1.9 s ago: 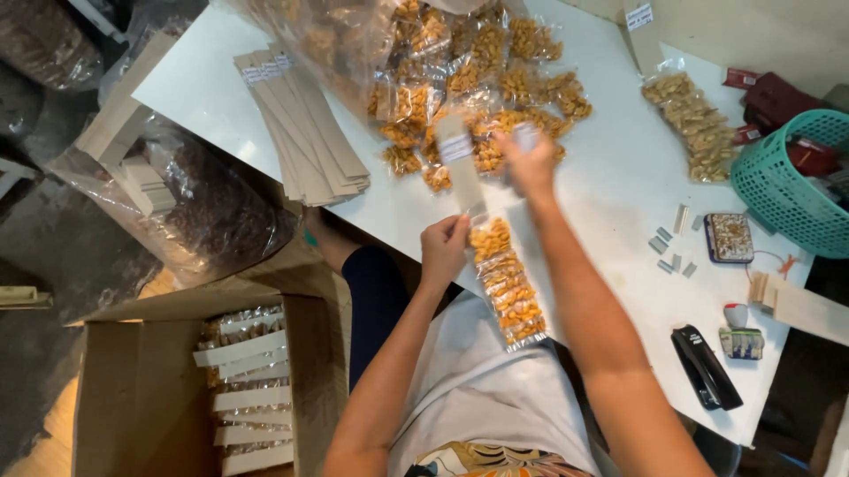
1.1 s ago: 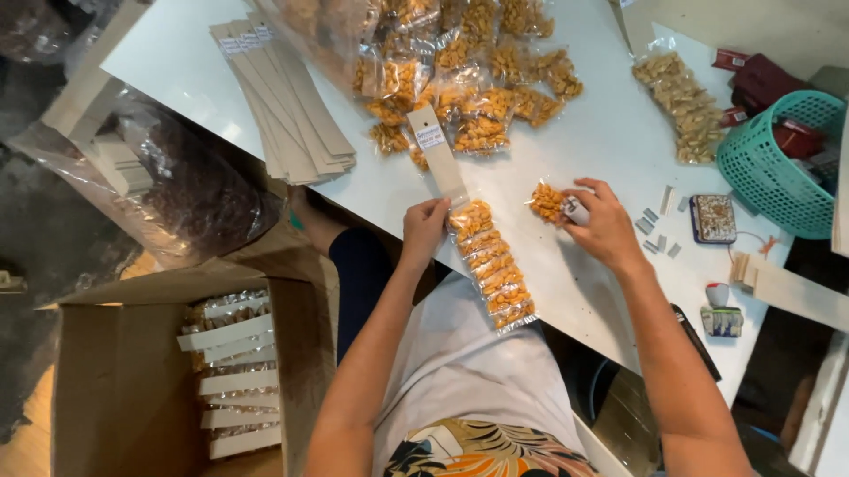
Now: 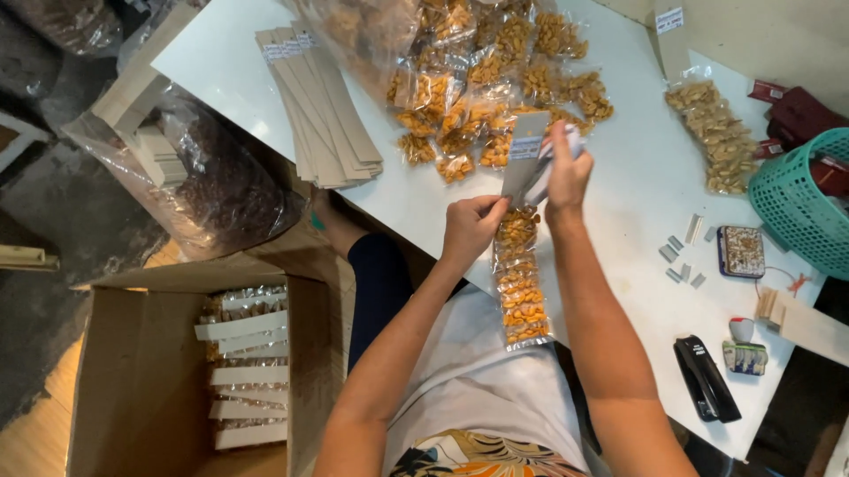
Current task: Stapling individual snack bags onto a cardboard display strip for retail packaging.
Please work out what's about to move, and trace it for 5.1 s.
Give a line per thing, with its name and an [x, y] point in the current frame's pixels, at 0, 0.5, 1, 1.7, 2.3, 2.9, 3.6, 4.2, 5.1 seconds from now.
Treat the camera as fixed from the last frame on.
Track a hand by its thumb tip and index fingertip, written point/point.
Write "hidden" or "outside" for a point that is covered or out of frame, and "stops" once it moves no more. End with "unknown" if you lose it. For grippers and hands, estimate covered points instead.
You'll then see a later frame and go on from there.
small lavender stapler: [550, 166] [530, 133] [603, 162] [575, 205] [525, 199] [524, 158] [588, 125] [559, 214] [555, 174]
cardboard display strip with snack bags: [519, 232] [507, 239] [499, 242] [498, 245] [499, 243] [512, 237] [509, 249] [505, 247] [515, 250]
small orange snack bag: [519, 225] [504, 219] [495, 223] [490, 226] hidden hidden hidden hidden hidden
small orange snack bag: hidden hidden hidden [548, 225] [488, 212] [509, 217] [500, 217] [497, 216] hidden
small orange snack bag: hidden hidden [572, 133] [572, 133] [572, 133] [572, 133] [568, 134] [572, 184] [513, 215]
left hand: [506, 204]/[508, 201] [485, 202]/[488, 208] [478, 199]/[478, 205] [472, 203]/[471, 200] [478, 191]/[480, 192] [490, 202]/[498, 200] [478, 202]/[484, 207] [478, 198]/[480, 196] [499, 187]/[502, 191]
right hand: [562, 119]/[545, 142] [517, 115]/[520, 131] [589, 159]/[599, 159] [564, 227]/[567, 206] [496, 213]/[506, 206] [531, 107]/[513, 137] [570, 131]/[595, 118] [554, 225]/[572, 205] [547, 154]/[547, 168]

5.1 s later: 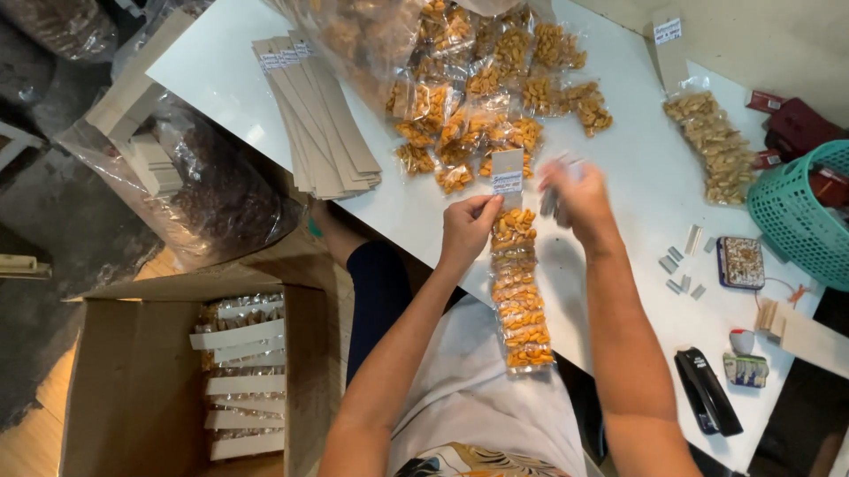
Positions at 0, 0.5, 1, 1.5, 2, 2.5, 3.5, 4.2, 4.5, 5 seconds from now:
small lavender stapler: [557, 188] [548, 176] [631, 234] [565, 280] [496, 259] [482, 132] [520, 200] [526, 183] [475, 148] [477, 146]
cardboard display strip with snack bags: [516, 262] [522, 261] [401, 276] [235, 385] [243, 368] stops
cardboard display strip with snack bags: hidden hidden hidden hidden hidden [332, 119] [444, 108] [544, 106] [418, 114] [339, 159]
small orange snack bag: [513, 227] [524, 232] [369, 321] hidden hidden hidden hidden hidden hidden hidden
small orange snack bag: hidden hidden hidden hidden hidden [457, 140] [481, 241] [498, 231] [461, 239] [416, 229]
left hand: [500, 199]/[502, 203] [516, 210]/[524, 212] [332, 302]/[341, 304] [257, 381]/[233, 361] [347, 147]/[328, 142] [337, 150]/[336, 156] [468, 215]/[463, 209] [489, 225]/[491, 224] [440, 227]/[440, 222] [387, 215]/[387, 209]
right hand: [549, 168]/[549, 181] [562, 121]/[547, 152] [631, 219]/[624, 197] [561, 237]/[559, 250] [476, 267]/[483, 264] [487, 146]/[480, 121] [480, 217]/[492, 200] [535, 133]/[512, 150] [453, 140]/[462, 138] [453, 163]/[455, 145]

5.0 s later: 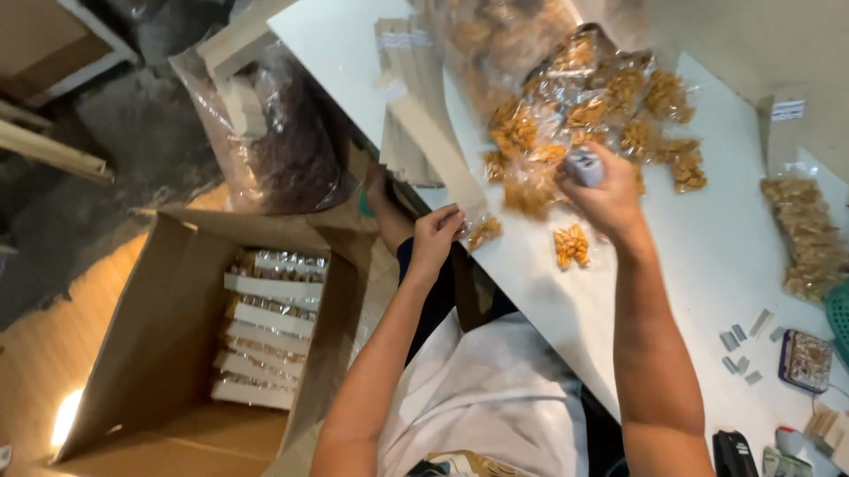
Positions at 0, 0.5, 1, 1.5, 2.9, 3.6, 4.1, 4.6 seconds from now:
small lavender stapler: [582, 168] [549, 195] [584, 196] [585, 206] [591, 224] [600, 219] [637, 195] [594, 247]
cardboard display strip with snack bags: [431, 146] [485, 121] [575, 127] [574, 137] [548, 171] [594, 176] [546, 178] [548, 182]
small orange snack bag: [528, 195] [507, 241] [540, 252] [551, 258] hidden hidden hidden hidden
small orange snack bag: [570, 246] [570, 246] [570, 246] hidden [545, 261] [560, 273] [548, 270] hidden
small orange snack bag: [623, 221] [623, 221] [623, 221] [623, 221] [623, 221] [612, 213] [606, 208] [551, 258]
left hand: [462, 211]/[460, 206] [489, 221]/[494, 217] [529, 229]/[531, 226] [541, 240]/[544, 238] [531, 239]/[537, 238] [548, 249]/[552, 250] [532, 245]/[534, 245] [528, 233]/[535, 233]
right hand: [552, 179]/[559, 162] [521, 204]/[531, 191] [608, 143]/[580, 164] [593, 164]/[588, 186] [561, 231]/[570, 227] [622, 173]/[596, 197] [600, 193]/[619, 198] [565, 259]/[580, 258]

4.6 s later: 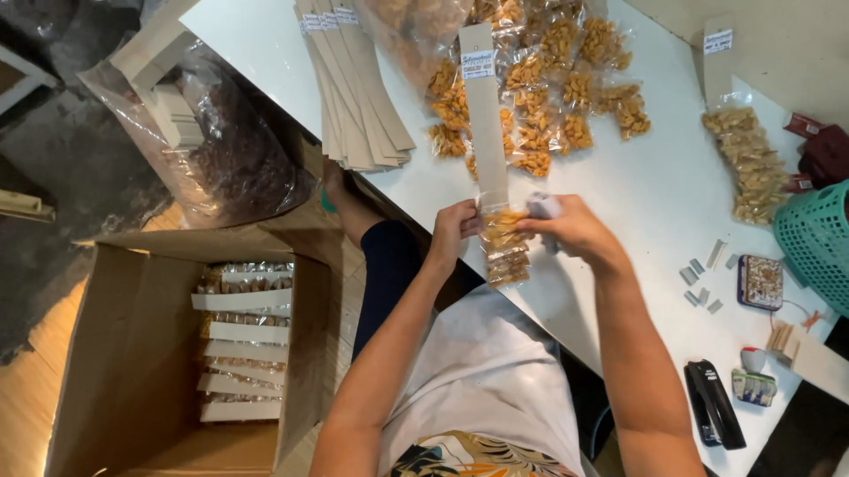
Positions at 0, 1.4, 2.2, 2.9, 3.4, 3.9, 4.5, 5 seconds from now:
small lavender stapler: [543, 211] [571, 155] [605, 241] [548, 183] [547, 177] [505, 157] [583, 213] [627, 251]
cardboard display strip with snack bags: [491, 152] [465, 174] [486, 185] [501, 168] [534, 168] [467, 204] [477, 203] [479, 205]
small orange snack bag: [532, 162] [533, 148] [557, 227] [512, 224] [523, 232] [489, 234] stops
small orange snack bag: hidden hidden hidden hidden [485, 167] [480, 167] [545, 218] [601, 235]
left hand: [479, 207]/[487, 205] [470, 213]/[472, 216] [490, 203]/[490, 198] [499, 201]/[501, 203] [509, 212]/[516, 212] [460, 219]/[466, 220] [469, 213]/[472, 214] [469, 215]/[471, 214]
right hand: [516, 227]/[531, 223] [537, 161]/[554, 155] [581, 241]/[592, 237] [515, 196]/[526, 183] [566, 127]/[542, 136] [485, 165]/[514, 153] [560, 216]/[581, 207] [615, 261]/[621, 242]

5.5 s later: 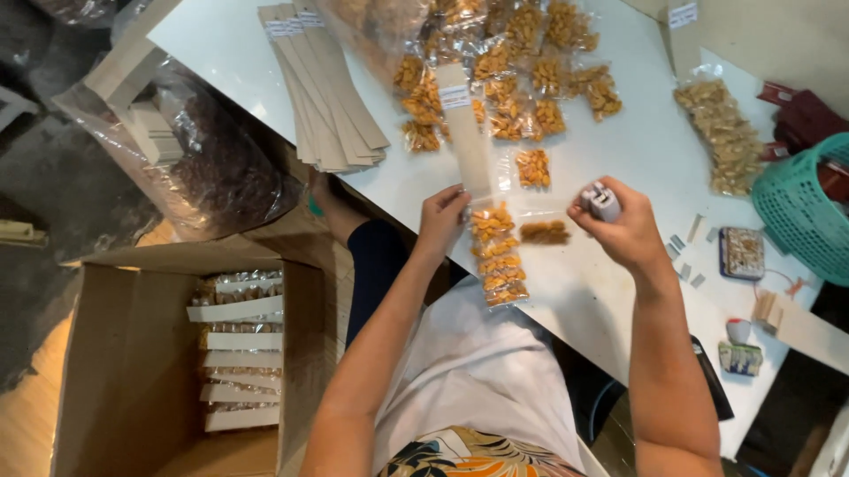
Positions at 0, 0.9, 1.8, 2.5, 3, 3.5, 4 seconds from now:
small lavender stapler: [602, 203] [547, 150] [563, 180] [556, 134] [517, 117] [554, 127] [570, 133]
cardboard display strip with snack bags: [478, 186] [525, 166] [485, 193] [517, 184] [493, 198] [481, 202] [482, 200]
small orange snack bag: [544, 231] [519, 211] [492, 210] hidden hidden hidden hidden
small orange snack bag: [532, 168] hidden [525, 192] [518, 201] [492, 207] [481, 199] [482, 200]
left hand: [468, 195]/[469, 188] [504, 188]/[511, 190] [463, 174]/[472, 186] [503, 180]/[508, 180] [476, 184]/[481, 185] [464, 173]/[464, 174] [469, 169]/[471, 168]
right hand: [561, 215]/[572, 203] [574, 96]/[543, 117] [525, 193]/[544, 193] [568, 84]/[547, 112] [493, 100]/[501, 108] [539, 133]/[550, 117] [528, 145]/[539, 140]

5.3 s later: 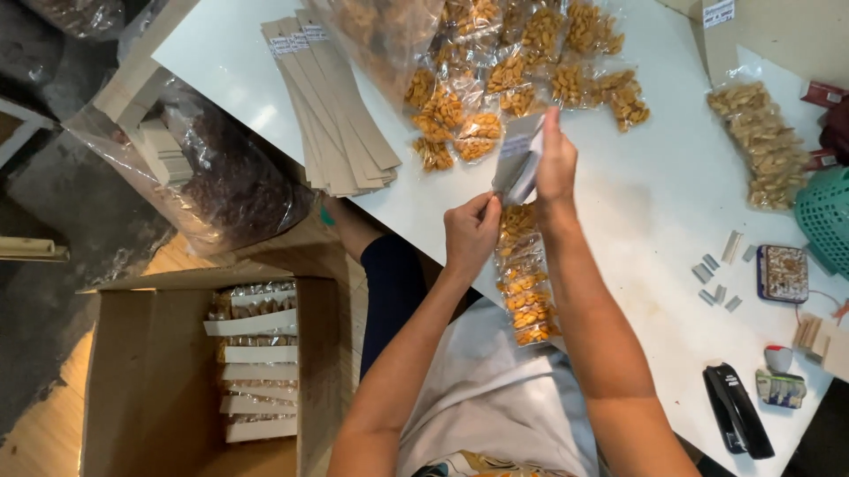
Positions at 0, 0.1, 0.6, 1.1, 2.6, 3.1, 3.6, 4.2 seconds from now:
small lavender stapler: [529, 166] [532, 165] [527, 138] [583, 174] [516, 123] [584, 176] [598, 228] [594, 196]
cardboard display strip with snack bags: [519, 228] [517, 227] [506, 234] [505, 246] [501, 256] [504, 256] [507, 260] [513, 258]
small orange snack bag: [519, 220] [516, 224] [500, 228] [498, 228] hidden hidden hidden hidden
small orange snack bag: [549, 147] [549, 147] [549, 147] [557, 200] [487, 222] [485, 218] [488, 221] [499, 219]
small orange snack bag: hidden hidden hidden [524, 141] hidden [553, 202] [582, 200] [532, 237]
left hand: [494, 205]/[503, 200] [492, 206]/[502, 201] [483, 204]/[489, 203] [484, 197]/[485, 198] [465, 203]/[472, 209] [466, 199]/[462, 195] [466, 204]/[465, 198] [481, 192]/[482, 184]
right hand: [552, 104]/[521, 130] [538, 109]/[517, 137] [498, 116]/[500, 138] [555, 193]/[573, 177] [480, 127]/[503, 128] [564, 193]/[586, 172] [593, 234]/[596, 215] [559, 217]/[562, 204]

